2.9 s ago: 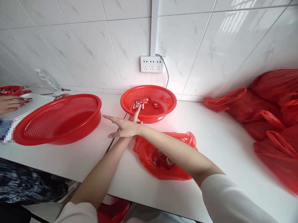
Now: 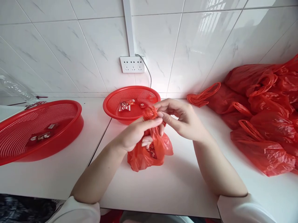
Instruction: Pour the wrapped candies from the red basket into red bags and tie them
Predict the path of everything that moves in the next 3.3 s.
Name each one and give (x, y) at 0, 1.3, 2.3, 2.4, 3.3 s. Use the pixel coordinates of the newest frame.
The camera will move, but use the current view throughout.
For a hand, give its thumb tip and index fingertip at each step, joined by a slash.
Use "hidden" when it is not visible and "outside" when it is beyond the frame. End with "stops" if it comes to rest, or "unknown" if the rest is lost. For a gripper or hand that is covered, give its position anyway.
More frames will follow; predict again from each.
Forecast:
red plastic bag: (150, 145) (144, 140) (158, 144) (158, 148) (174, 132)
left hand: (163, 119)/(164, 133) (153, 129)/(152, 116) (141, 122)/(139, 125) (142, 127)/(141, 128) (137, 119)/(132, 130)
right hand: (160, 117)/(152, 111) (159, 111)/(151, 102) (166, 113)/(169, 120) (166, 111)/(174, 122) (197, 108)/(218, 110)

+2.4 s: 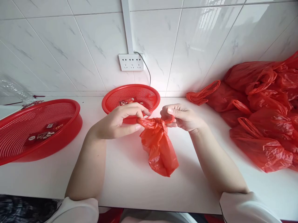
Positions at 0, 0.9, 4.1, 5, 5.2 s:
red plastic bag: (159, 146) (174, 131) (276, 106) stops
red plastic bag: (201, 94) (201, 94) (201, 94) (195, 96) (194, 97)
left hand: (141, 126)/(141, 126) (137, 117)/(131, 129) (139, 119)/(140, 119) (134, 121)/(131, 116) (134, 121)/(133, 115)
right hand: (166, 110)/(174, 120) (197, 106)/(218, 108) unknown

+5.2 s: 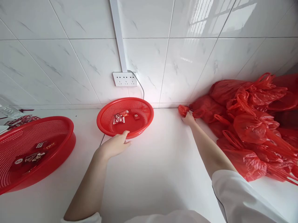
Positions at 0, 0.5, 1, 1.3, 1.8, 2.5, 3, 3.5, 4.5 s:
red plastic bag: (185, 111) (154, 142) (150, 132) (155, 132) (145, 161) (164, 147) (159, 146) (154, 149) (152, 151)
left hand: (131, 141)/(130, 133) (154, 137)/(153, 126) (137, 131)/(136, 127) (136, 136)/(132, 139) (157, 154)/(161, 157) (147, 162)/(151, 152) (142, 151)/(146, 150) (138, 155)/(141, 144) (139, 129)/(147, 138)
right hand: (181, 115)/(185, 110) (158, 138)/(162, 142) (180, 126)/(182, 128) (198, 122)/(193, 117) (167, 145)/(164, 149) (195, 132)/(192, 118) (154, 146)/(154, 151) unknown

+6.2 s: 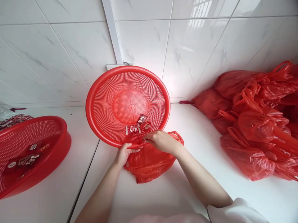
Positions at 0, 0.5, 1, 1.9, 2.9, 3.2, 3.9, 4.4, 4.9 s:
red plastic mesh basket: (128, 107) (123, 106) (130, 108) (136, 107) (137, 108) (136, 107) (135, 108) (140, 108) (141, 108)
red candy with white-edged wrapper: (133, 129) (133, 129) (133, 129) (133, 129) (133, 129) (133, 129) (133, 129) (133, 129) (139, 135)
small red patterned candy: (146, 126) (146, 126) (146, 126) hidden hidden (150, 134) (153, 139) (153, 158) (153, 158)
left hand: (133, 143)/(139, 141) (132, 143)/(139, 140) (134, 144)/(139, 141) (135, 146)/(142, 145) (135, 146)/(141, 144) (135, 146)/(141, 145) (135, 145)/(141, 145) (136, 147)/(143, 146) (137, 147)/(143, 147)
right hand: (148, 139)/(144, 141) (148, 141)/(153, 143) (146, 146)/(145, 140) (150, 132)/(147, 133) (149, 141)/(146, 137) (150, 135)/(148, 133) (152, 138)/(149, 132) (146, 139)/(143, 135) (146, 137)/(144, 135)

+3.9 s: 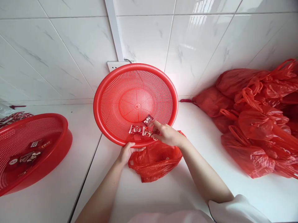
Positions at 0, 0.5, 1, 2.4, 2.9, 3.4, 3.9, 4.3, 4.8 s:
red plastic mesh basket: (136, 105) (141, 106) (142, 106) (144, 106) (142, 106) (134, 107) (134, 107) (139, 107) (138, 107)
red candy with white-edged wrapper: (136, 129) (136, 129) (141, 132) (162, 152) stops
dark red square candy packet: (148, 120) (148, 120) (148, 120) (148, 120) (148, 120) (148, 120) (148, 120) (150, 124) (148, 137)
small red patterned candy: (154, 136) (154, 156) stops
right hand: (153, 135)/(150, 130) (147, 137)/(144, 132) (148, 134)/(145, 133) (149, 138)/(147, 134) (148, 138)/(147, 138) (153, 136)/(145, 134) (150, 137)/(152, 139) (148, 133)/(149, 123) (149, 141)/(143, 139)

